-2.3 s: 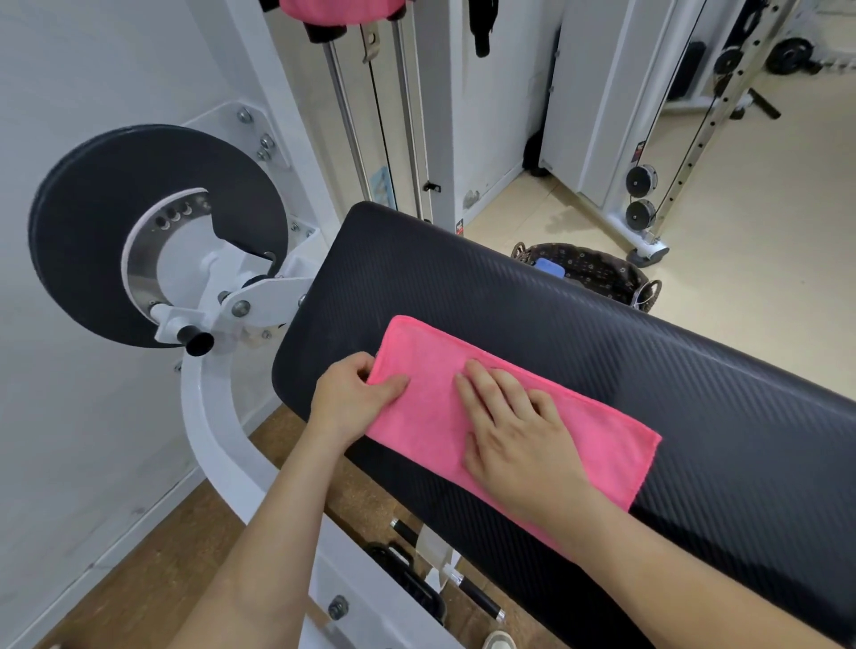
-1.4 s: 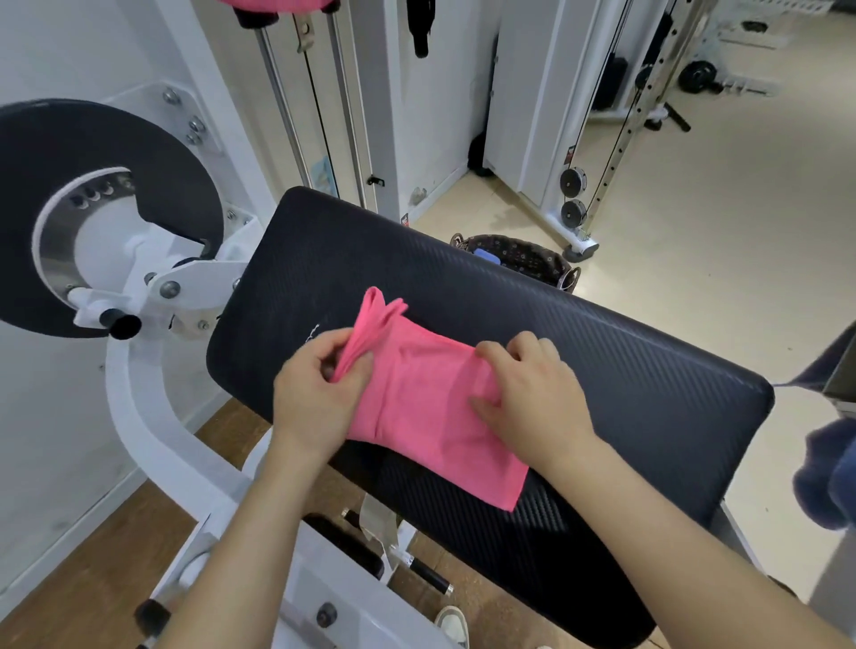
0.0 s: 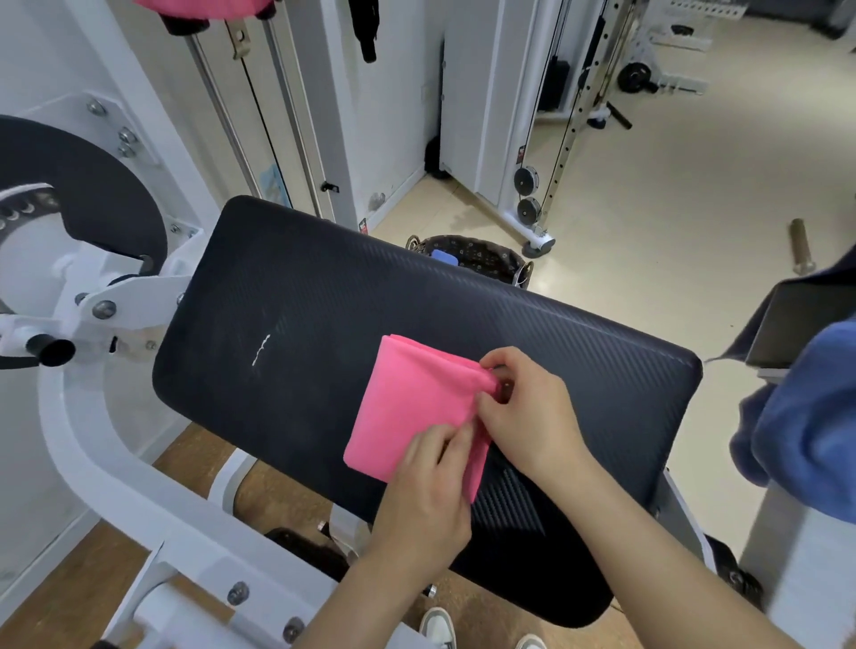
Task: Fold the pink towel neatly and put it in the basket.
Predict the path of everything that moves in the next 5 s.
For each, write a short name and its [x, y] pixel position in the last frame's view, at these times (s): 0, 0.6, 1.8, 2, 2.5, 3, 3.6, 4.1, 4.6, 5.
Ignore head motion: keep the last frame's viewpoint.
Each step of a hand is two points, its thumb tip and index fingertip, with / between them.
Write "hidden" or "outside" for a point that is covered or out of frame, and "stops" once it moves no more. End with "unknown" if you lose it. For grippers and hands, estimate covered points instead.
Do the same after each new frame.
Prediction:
pink towel: [417, 408] [425, 413] [411, 399] [435, 436] [490, 479] [487, 480] [491, 476] [490, 476] [484, 423] [476, 406]
left hand: [458, 473]/[474, 414] [471, 491]/[482, 439] [365, 444]/[394, 431] [399, 452]/[381, 410] [435, 425]/[440, 419] [451, 426]/[453, 418] [451, 409]/[452, 393] [452, 413]/[447, 408] [454, 342]/[461, 317] [473, 453]/[472, 398]
right hand: [489, 396]/[476, 370] [493, 381]/[481, 357] [468, 419]/[465, 419] [468, 410]/[459, 420] [533, 418]/[527, 419] [468, 419]/[458, 403] [518, 400]/[524, 401] [513, 409]/[510, 402] [501, 393]/[486, 364] [483, 433]/[485, 367]

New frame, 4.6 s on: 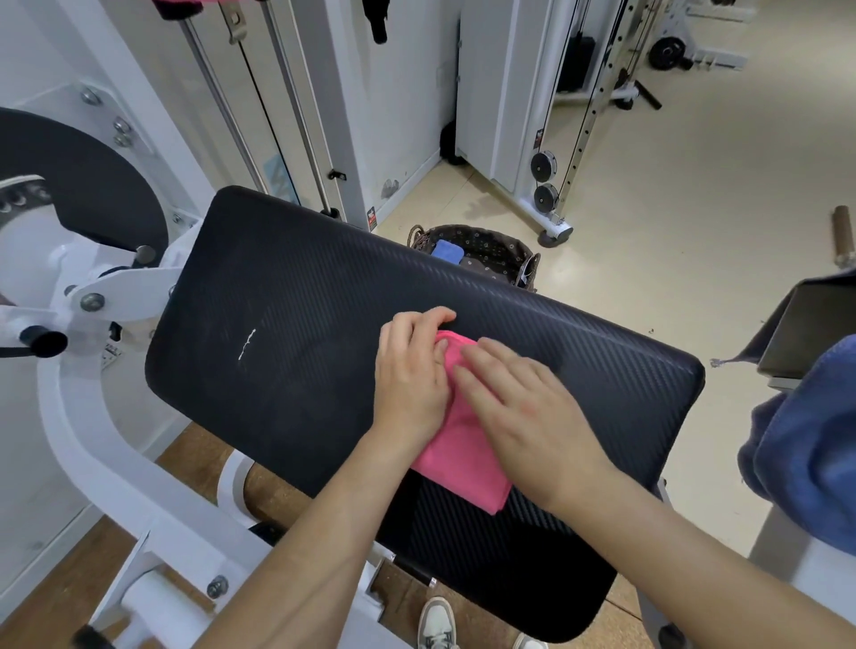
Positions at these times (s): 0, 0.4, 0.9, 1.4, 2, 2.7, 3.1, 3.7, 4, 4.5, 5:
pink towel: [464, 428] [458, 410] [470, 399] [471, 393] [449, 479] [453, 463] [456, 468] [449, 463] [459, 453] [470, 455] [518, 540]
left hand: [437, 342]/[445, 316] [453, 459]/[454, 401] [411, 468]/[431, 420] [426, 443]/[432, 418] [391, 515]/[414, 490] [432, 443]/[416, 414] [427, 454]/[420, 436] [427, 489]/[434, 449] [425, 465]/[436, 429] [502, 474]/[472, 439] [525, 498]/[503, 447]
right hand: [481, 399]/[469, 366] [464, 439]/[470, 368] [450, 511]/[472, 435] [451, 472]/[464, 428] [476, 536]/[453, 509] [503, 469]/[512, 462] [497, 453]/[502, 448] [472, 467]/[471, 449] [490, 486]/[483, 441] [468, 448]/[471, 407] [526, 543]/[516, 472]

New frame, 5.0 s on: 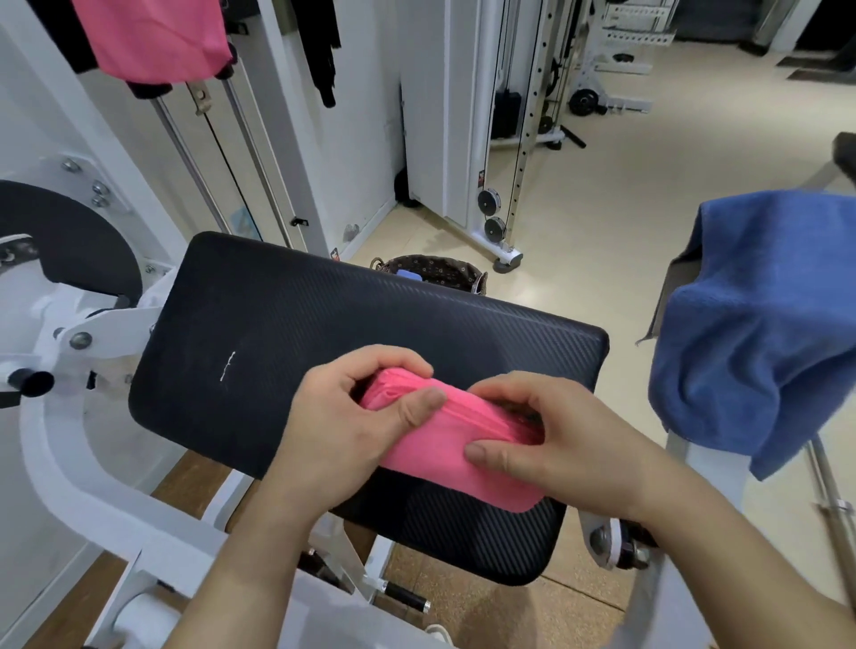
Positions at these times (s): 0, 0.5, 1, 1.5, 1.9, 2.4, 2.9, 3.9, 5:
pink towel: [452, 440] outside outside outside [802, 200] [647, 162] [500, 210] [424, 298] [422, 296]
left hand: [448, 399]/[434, 375] outside/[802, 559] outside outside [798, 190]/[780, 190] [640, 178]/[626, 170] [501, 235]/[507, 220] [425, 311]/[417, 311] [428, 301]/[403, 288]
right hand: [460, 445]/[452, 402] outside outside outside [830, 193]/[798, 186] [655, 140]/[659, 135] [513, 205]/[519, 189] [445, 276]/[441, 276] [438, 280]/[433, 288]

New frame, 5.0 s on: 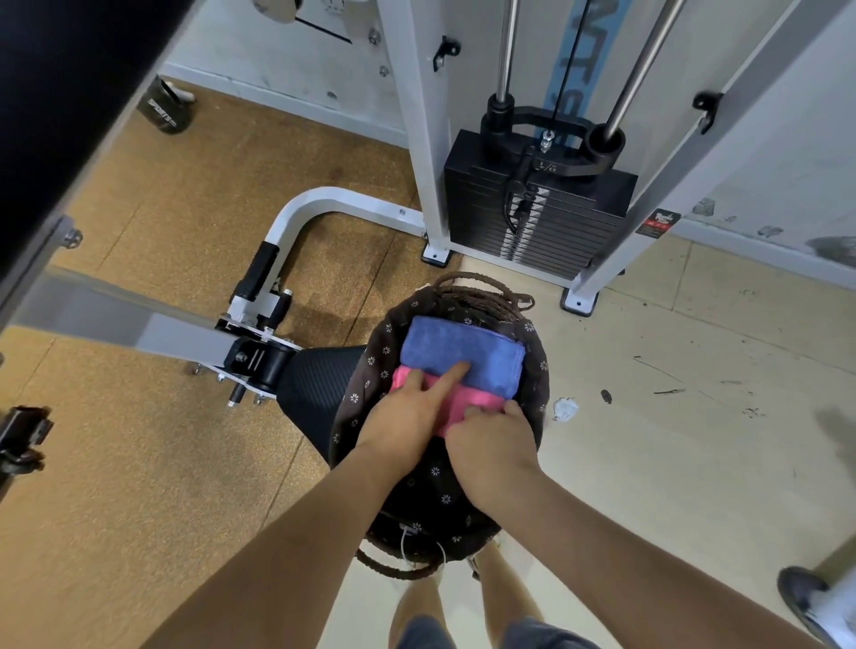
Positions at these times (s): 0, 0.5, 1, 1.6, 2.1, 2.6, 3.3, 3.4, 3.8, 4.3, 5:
pink towel: [452, 404] [449, 412] [453, 421] stops
left hand: [437, 416]/[462, 360] [435, 414]/[454, 353] [338, 432]/[396, 441] unknown
right hand: [467, 443]/[462, 429] [479, 409]/[474, 359] [576, 413]/[562, 301] unknown

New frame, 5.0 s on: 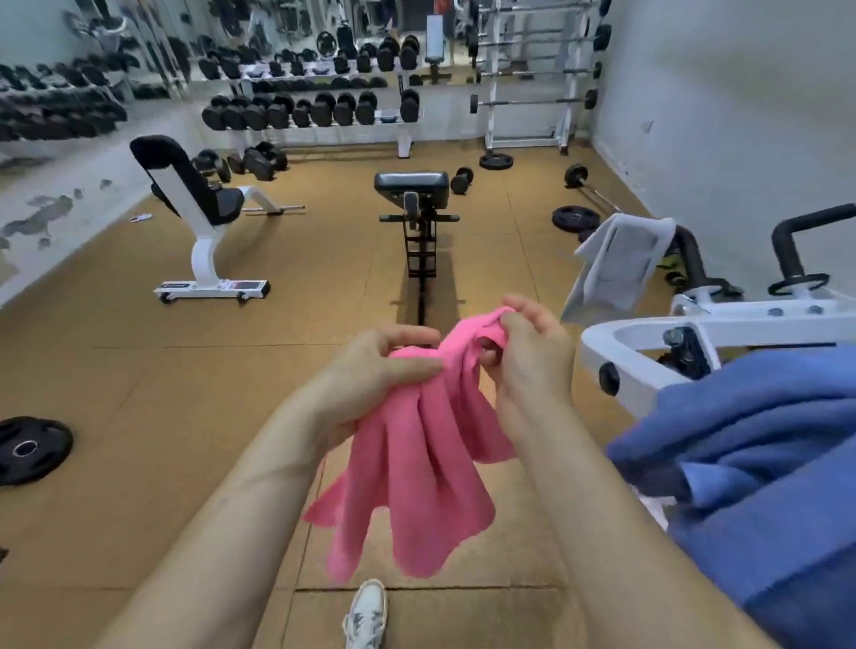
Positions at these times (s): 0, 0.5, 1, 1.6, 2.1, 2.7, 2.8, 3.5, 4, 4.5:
pink towel: [421, 442] [525, 309] [592, 281] [743, 271] [823, 295] outside outside outside outside outside
left hand: [443, 368]/[448, 349] [475, 241]/[476, 243] [607, 149]/[620, 157] [729, 179]/[724, 175] outside outside outside outside outside outside
right hand: [501, 325]/[493, 303] [534, 203]/[530, 173] [732, 210]/[758, 177] [805, 155]/[792, 160] outside/[853, 269] outside outside outside outside outside

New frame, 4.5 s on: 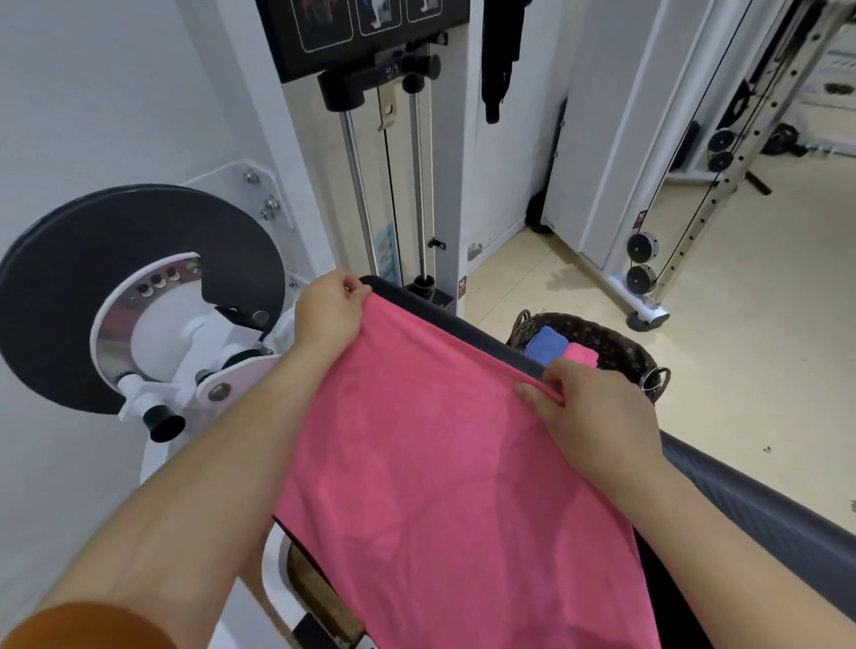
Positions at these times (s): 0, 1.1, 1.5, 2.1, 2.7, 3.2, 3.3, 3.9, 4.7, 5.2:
pink towel: [461, 488] [524, 561] [538, 583] [591, 618] [589, 613] [594, 623] [593, 621] outside [422, 517] [388, 463]
left hand: [363, 282]/[360, 290] [595, 423]/[589, 396] [642, 497]/[647, 466] outside outside outside outside outside [268, 554]/[288, 552] [226, 487]/[242, 480]
right hand: [521, 377]/[548, 394] [831, 634]/[855, 632] outside outside outside/[717, 567] outside outside outside [506, 321]/[489, 313] [362, 293]/[359, 294]

